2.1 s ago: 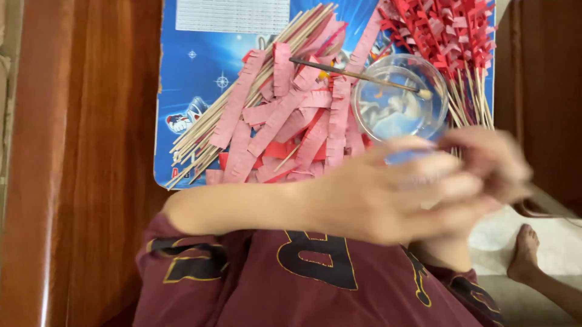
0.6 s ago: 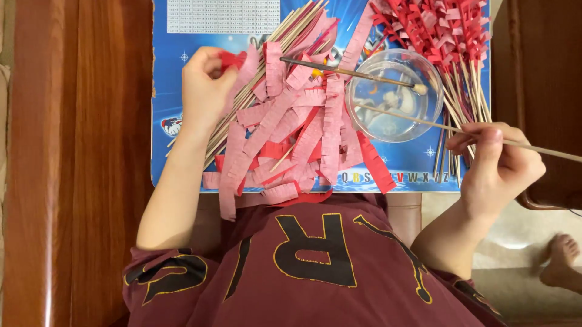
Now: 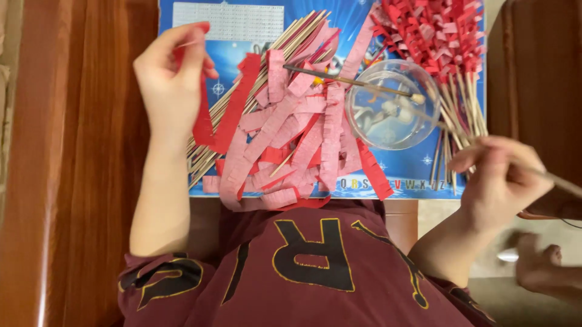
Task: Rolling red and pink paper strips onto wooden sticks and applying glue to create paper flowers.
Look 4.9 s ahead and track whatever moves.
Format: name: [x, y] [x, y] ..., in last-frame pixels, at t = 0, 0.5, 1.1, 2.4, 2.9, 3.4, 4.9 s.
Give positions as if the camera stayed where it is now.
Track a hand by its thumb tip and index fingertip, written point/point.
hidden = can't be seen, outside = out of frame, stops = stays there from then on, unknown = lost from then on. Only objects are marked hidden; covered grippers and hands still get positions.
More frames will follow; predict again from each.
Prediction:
plain wooden stick: [477, 151] [444, 144] [422, 105] [421, 87] [411, 98] [400, 100] [419, 103]
fringed pink and red paper strip: [200, 95] [106, 75] [348, 92] [372, 69] [383, 51] [373, 65] [401, 63]
left hand: [202, 38]/[208, 31] [83, 41]/[81, 27] [372, 90]/[399, 54] outside outside outside outside
right hand: [494, 151]/[479, 149] [443, 174]/[434, 157] [405, 122]/[404, 103] [417, 142]/[431, 120] [411, 140]/[421, 119] [399, 140]/[408, 121] [417, 142]/[415, 131]

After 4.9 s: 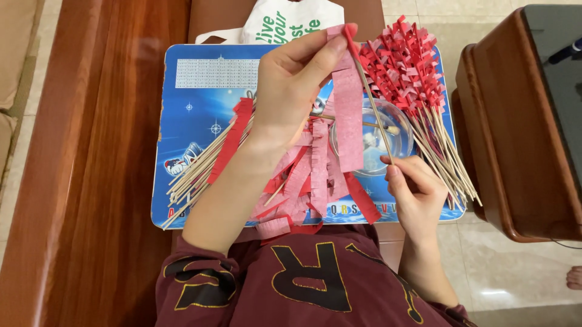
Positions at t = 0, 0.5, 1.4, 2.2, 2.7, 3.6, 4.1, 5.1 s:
plain wooden stick: [382, 132] [376, 135] [369, 141] [374, 135] [370, 132] [374, 131] [370, 130] [367, 133]
fringed pink and red paper strip: [347, 100] [346, 100] [359, 73] [341, 102] [340, 103] [345, 103] [343, 97] [358, 91]
left hand: [337, 45]/[349, 27] [332, 48]/[342, 31] [336, 60]/[339, 48] [336, 67]/[351, 64] [347, 79]/[348, 67] [349, 85]/[332, 46] [355, 89]/[333, 47] [359, 99]/[359, 88]
right hand: [389, 166]/[385, 157] [383, 169]/[383, 163] [379, 171]/[380, 161] [378, 167]/[390, 165] [386, 167]/[383, 160] [385, 163]/[391, 161] [380, 161]/[385, 155] [376, 171]/[372, 159]

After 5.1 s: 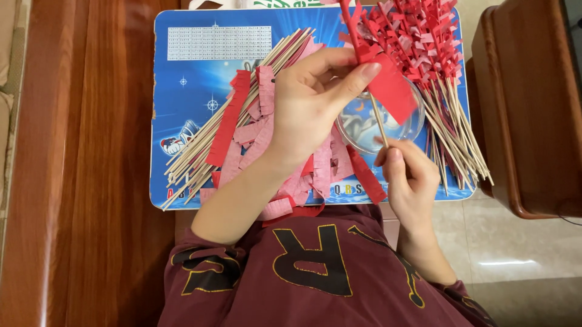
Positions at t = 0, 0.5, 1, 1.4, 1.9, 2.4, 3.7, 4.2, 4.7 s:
plain wooden stick: [376, 111] [378, 110] [385, 104] [382, 105] [379, 107] [380, 107] [374, 113] [324, 73] [334, 78]
fringed pink and red paper strip: [368, 62] [364, 58] [366, 71] [364, 68] [362, 66] [357, 66] [334, 74] [271, 55] [283, 56]
left hand: [369, 72]/[369, 59] [363, 72]/[368, 69] [349, 69]/[369, 69] [370, 83]/[370, 79] [362, 81]/[354, 40] [374, 94]/[367, 62] [371, 114]/[365, 74] [315, 71]/[293, 37] [326, 76]/[306, 40]
right hand: [385, 152]/[380, 139] [383, 148]/[388, 136] [387, 143]/[395, 134] [388, 143]/[396, 135] [389, 146]/[390, 138] [391, 141]/[396, 137] [389, 133]/[395, 125] [362, 135]/[364, 124] [376, 129]/[379, 125]

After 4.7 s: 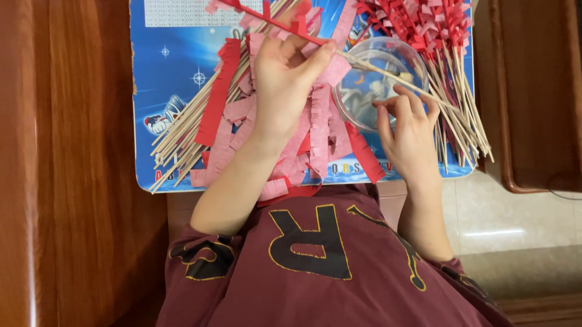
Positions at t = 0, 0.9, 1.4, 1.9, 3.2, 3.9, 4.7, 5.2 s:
plain wooden stick: [338, 52] [369, 83] [361, 73] [369, 83] [372, 89] [354, 79] [356, 87] [358, 85]
fringed pink and red paper strip: [282, 25] [313, 47] [305, 37] [341, 32] [358, 38] [343, 11] [331, 7] [338, 11]
left hand: [330, 50]/[308, 6] [363, 76]/[343, 34] [348, 67]/[319, 18] [354, 71]/[321, 12] [355, 86]/[359, 51] [353, 102]/[360, 92] [358, 97]/[364, 84] [360, 94]/[368, 86]
right hand: [380, 110]/[384, 106] [394, 115]/[390, 116] [402, 116]/[401, 106] [384, 124]/[389, 118] [382, 123]/[374, 119] [364, 134]/[361, 129] [365, 129]/[372, 122] [366, 123]/[375, 119]

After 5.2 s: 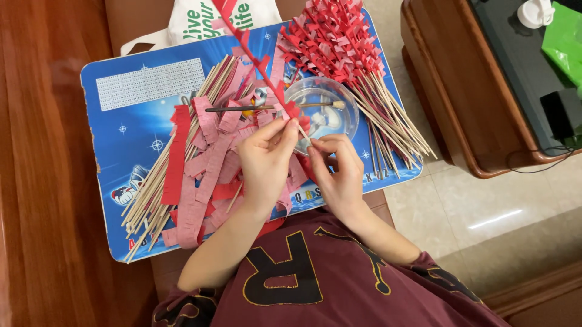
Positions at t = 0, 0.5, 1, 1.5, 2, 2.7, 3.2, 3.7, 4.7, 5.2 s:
plain wooden stick: [293, 118] [294, 118] [291, 113] [309, 123] [309, 122] [303, 115] [355, 72] hidden hidden hidden
fringed pink and red paper strip: [257, 64] [254, 65] [286, 56] [322, 73] [331, 75] [309, 72] [339, 37] hidden hidden hidden
left hand: [295, 125]/[301, 117] [303, 129]/[303, 118] [297, 129]/[297, 109] [308, 135]/[304, 118] [306, 135]/[302, 123] [300, 131]/[290, 114] [281, 132]/[284, 107] [268, 130]/[273, 115] [213, 129]/[208, 107] [182, 106]/[171, 94]
right hand: [310, 148]/[316, 143] [310, 151]/[318, 142] [336, 150]/[337, 137] [342, 163]/[341, 137] [342, 161]/[337, 139] [333, 153]/[335, 132] [363, 124]/[365, 119] [396, 102]/[404, 96] [392, 105]/[397, 101] [386, 105]/[387, 100]

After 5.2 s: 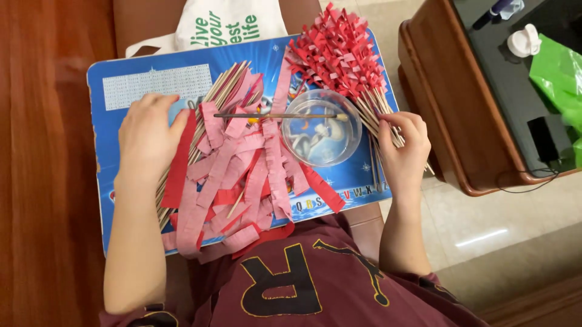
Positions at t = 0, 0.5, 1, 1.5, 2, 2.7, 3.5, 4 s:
thin red-tinted stick: hidden hidden hidden hidden hidden hidden [135, 136] [213, 193]
left hand: [186, 113]/[175, 100] [201, 129]/[192, 120] [185, 128]/[180, 115] [178, 159]/[172, 153] [168, 165]/[166, 153] [153, 175]/[149, 168] [115, 171]/[110, 161] [213, 189]/[216, 170]
right hand: [384, 121]/[384, 116] [385, 121]/[386, 117] [386, 122]/[385, 117] [386, 122]/[385, 117] [384, 121]/[383, 118] [386, 122]/[384, 118] [386, 121]/[382, 119] [341, 161]/[334, 141]

